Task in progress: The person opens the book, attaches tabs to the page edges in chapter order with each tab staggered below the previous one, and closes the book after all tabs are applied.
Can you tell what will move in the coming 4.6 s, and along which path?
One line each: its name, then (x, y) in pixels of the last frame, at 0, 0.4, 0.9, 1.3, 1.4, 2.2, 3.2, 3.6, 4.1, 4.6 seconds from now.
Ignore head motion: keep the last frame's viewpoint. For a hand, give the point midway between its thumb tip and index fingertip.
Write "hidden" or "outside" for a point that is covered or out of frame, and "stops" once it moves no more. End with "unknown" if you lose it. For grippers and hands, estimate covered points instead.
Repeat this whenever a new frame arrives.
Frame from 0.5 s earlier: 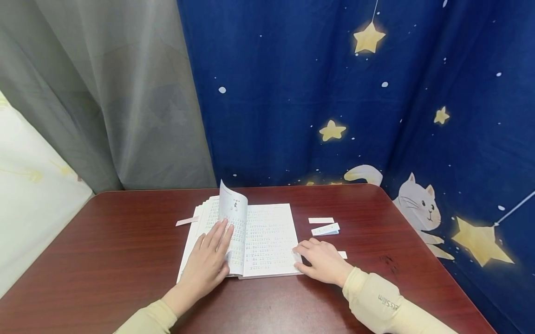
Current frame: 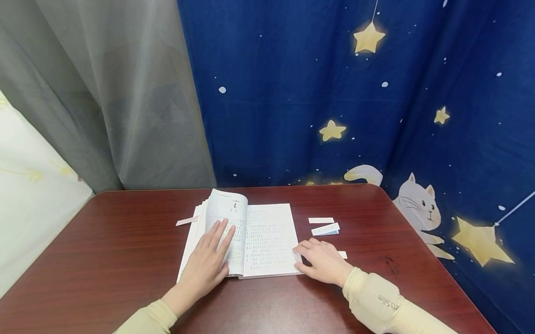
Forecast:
left hand: (223, 245) (219, 251) (219, 257) (221, 258) (222, 257) (245, 254) (278, 270) (250, 263) (237, 262) (232, 261)
right hand: (290, 259) (290, 259) (290, 259) (290, 259) (290, 259) (290, 259) (291, 257) (296, 251) (293, 238) (274, 222)

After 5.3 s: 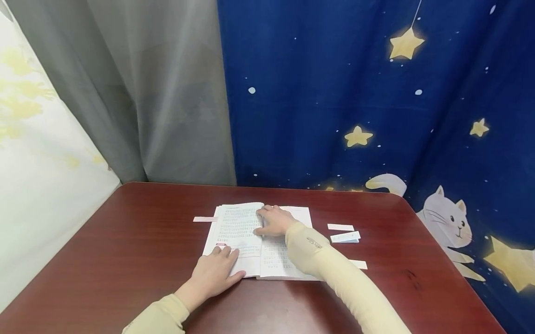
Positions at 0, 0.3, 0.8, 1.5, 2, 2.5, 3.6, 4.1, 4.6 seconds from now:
left hand: (235, 263) (235, 265) (236, 264) (236, 264) (236, 264) (236, 264) (310, 235) (327, 241) (330, 242)
right hand: (251, 222) (249, 225) (250, 240) (249, 259) (250, 263) (252, 263) (355, 234) (348, 238) (348, 240)

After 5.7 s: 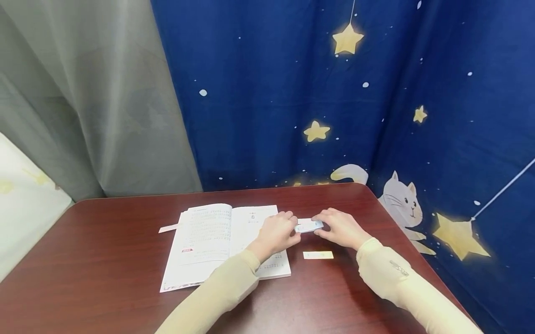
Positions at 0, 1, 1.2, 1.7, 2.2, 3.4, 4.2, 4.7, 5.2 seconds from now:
light blue tab with writing: (308, 225) (261, 228) (257, 231) (256, 233) (260, 235) (310, 220) (330, 223) (330, 226) (325, 225)
light blue tab: (309, 228) (263, 233) (259, 236) (258, 237) (259, 237) (302, 233) (318, 233) stops
left hand: (291, 231) (242, 238) (238, 239) (239, 240) (242, 241) (285, 232) (306, 232) (302, 237) (300, 234)
right hand: (310, 228) (265, 228) (262, 229) (263, 231) (265, 233) (316, 223) (339, 225) (337, 228) (333, 226)

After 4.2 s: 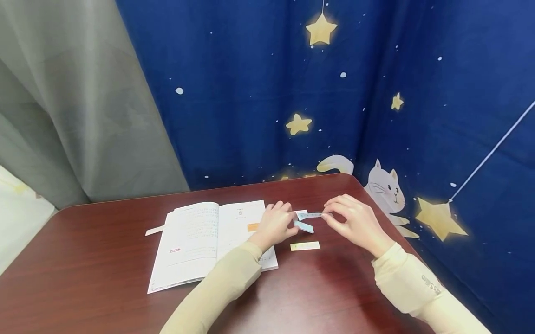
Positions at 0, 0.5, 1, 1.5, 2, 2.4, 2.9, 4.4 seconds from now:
light blue tab with writing: (311, 215) (311, 218) (307, 218) (288, 209) (271, 207) (269, 210) (271, 214) (274, 220)
left hand: (291, 225) (288, 231) (286, 228) (249, 210) (240, 215) (244, 218) (249, 215) (260, 233)
right hand: (319, 217) (318, 220) (314, 218) (293, 210) (275, 206) (272, 209) (275, 212) (278, 217)

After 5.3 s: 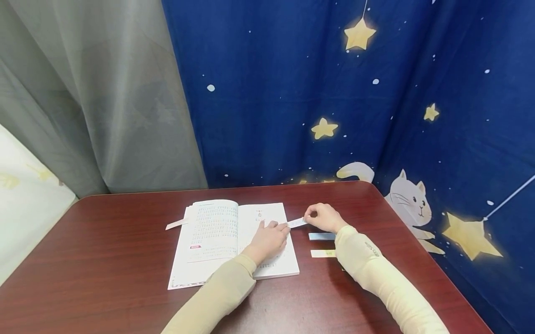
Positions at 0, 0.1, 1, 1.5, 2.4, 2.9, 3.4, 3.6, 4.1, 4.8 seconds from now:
light blue tab with writing: (296, 223) (296, 223) (298, 223) (297, 224) (299, 222) (299, 222) (299, 222) (299, 222) (296, 226) (220, 181)
left hand: (283, 235) (283, 235) (278, 232) (240, 231) (244, 273) (243, 272) (243, 271) (243, 270) (244, 266) (231, 247)
right hand: (301, 220) (301, 220) (303, 218) (293, 226) (281, 270) stops

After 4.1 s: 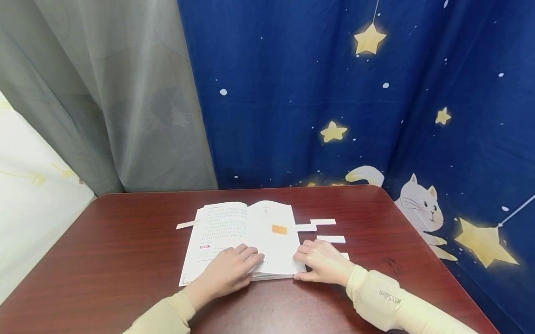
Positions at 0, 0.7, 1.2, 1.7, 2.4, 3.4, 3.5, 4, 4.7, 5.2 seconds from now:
light blue tab with writing: (304, 227) (231, 182) (202, 217) (189, 229) stops
left hand: (252, 266) (241, 247) (231, 259) (256, 268) (258, 271) (258, 265) (258, 266) (254, 263) (236, 250) (231, 260)

